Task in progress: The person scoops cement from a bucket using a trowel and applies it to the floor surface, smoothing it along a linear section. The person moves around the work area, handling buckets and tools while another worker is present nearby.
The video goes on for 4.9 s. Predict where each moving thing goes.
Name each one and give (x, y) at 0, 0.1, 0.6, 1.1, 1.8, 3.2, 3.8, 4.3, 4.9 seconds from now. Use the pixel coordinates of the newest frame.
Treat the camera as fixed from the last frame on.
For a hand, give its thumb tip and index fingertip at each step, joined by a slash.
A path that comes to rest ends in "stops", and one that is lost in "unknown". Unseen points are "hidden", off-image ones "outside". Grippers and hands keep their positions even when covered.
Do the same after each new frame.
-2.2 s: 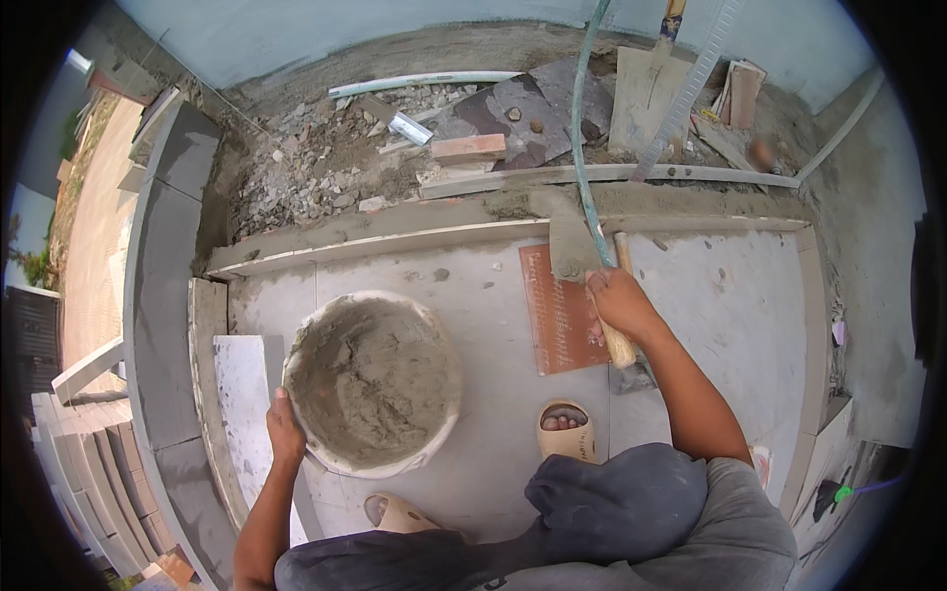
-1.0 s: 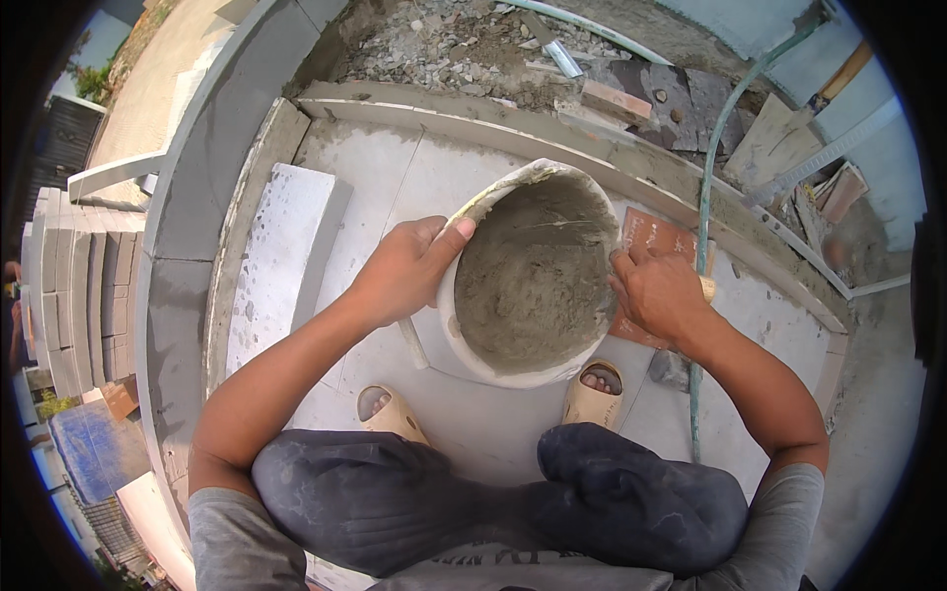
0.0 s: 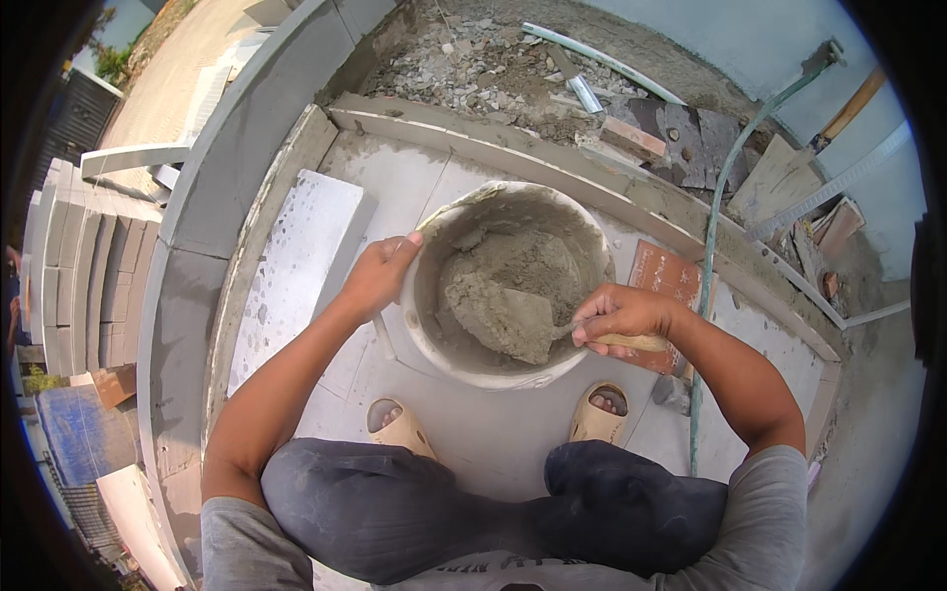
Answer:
white cement bucket: (509, 285) (475, 287) (482, 285) (475, 288) (474, 288) (535, 296) (551, 299) (534, 288) (486, 292)
wooden-handled trowel: (553, 331) (556, 307) (650, 182) (640, 220) (673, 268) (564, 296) (629, 276) (583, 327) (575, 162)
left hand: (417, 235)/(418, 265) (384, 251)/(392, 272) (378, 253)/(385, 265) (373, 255)/(381, 265) (375, 256)/(380, 265) (476, 246)/(458, 286) (505, 255)/(476, 293) (453, 243)/(448, 280) (385, 271)/(395, 284)
right hand: (580, 337)/(590, 348) (592, 319)/(594, 331) (661, 212)/(668, 196) (641, 215)/(636, 232) (673, 259)/(673, 276) (592, 324)/(592, 305) (633, 302)/(647, 295) (602, 332)/(607, 340) (588, 181)/(593, 169)

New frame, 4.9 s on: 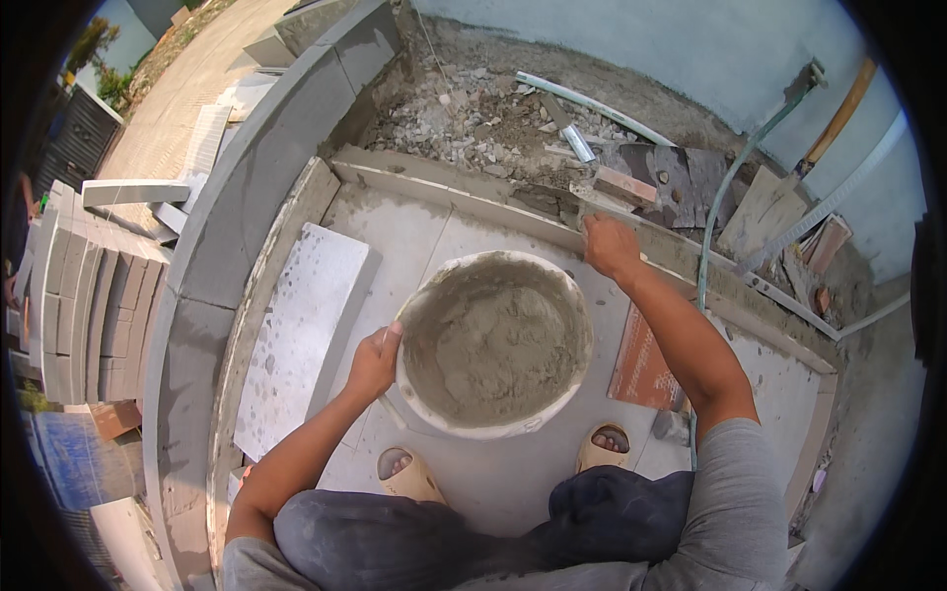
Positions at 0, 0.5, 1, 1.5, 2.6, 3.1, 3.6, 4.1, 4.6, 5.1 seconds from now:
white cement bucket: (493, 344) (497, 347) (495, 339) (548, 345) (436, 350) (412, 354) stops
wooden-handled trowel: (574, 216) (569, 236) (631, 279) (584, 321) (568, 283) (521, 194) (523, 226) (507, 204) (528, 216) (609, 260)
left hand: (396, 326)/(403, 337) (397, 327)/(407, 337) (398, 315)/(404, 341) (482, 302)/(469, 327) (345, 328)/(350, 347) (319, 345)/(331, 359) (316, 346)/(329, 361) (317, 345)/(330, 359) (314, 345)/(326, 359) (316, 337)/(327, 353)
right hand: (587, 234)/(591, 222) (573, 233)/(575, 251) (628, 279)/(632, 283) (598, 367)/(598, 361) (591, 296)/(586, 302) (534, 220)/(541, 210) (528, 233)/(532, 248) (513, 202)/(515, 219) (540, 230)/(546, 238) (616, 272)/(625, 278)

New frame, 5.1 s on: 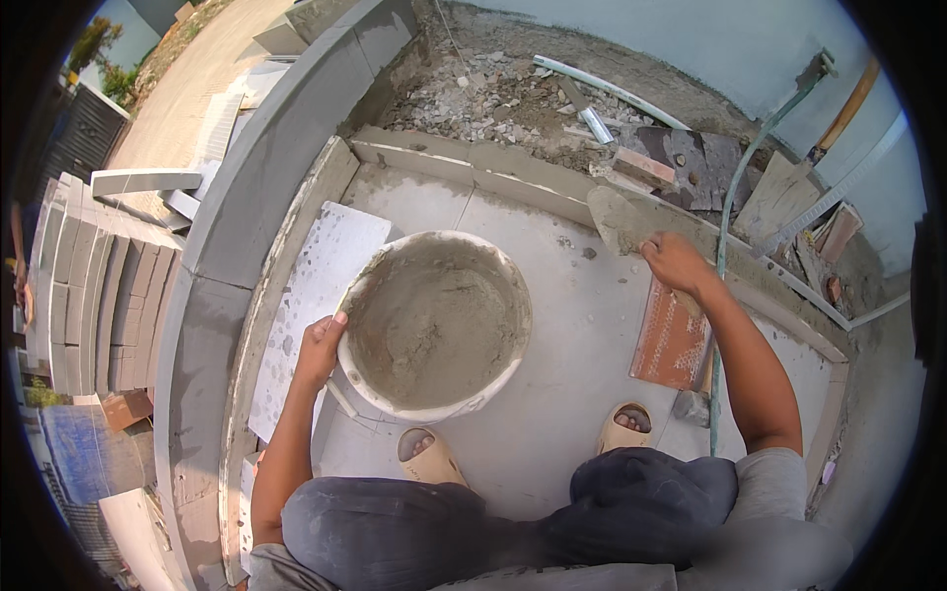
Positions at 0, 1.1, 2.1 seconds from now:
white cement bucket: (434, 325) (515, 333) (443, 328)
wooden-handled trowel: (633, 238) (573, 313) (512, 217)
left hand: (339, 313)/(350, 331) (487, 285)/(459, 313) (355, 318)/(362, 332)
right hand: (640, 249)/(648, 256) (583, 342)/(596, 335) (541, 226)/(533, 234)

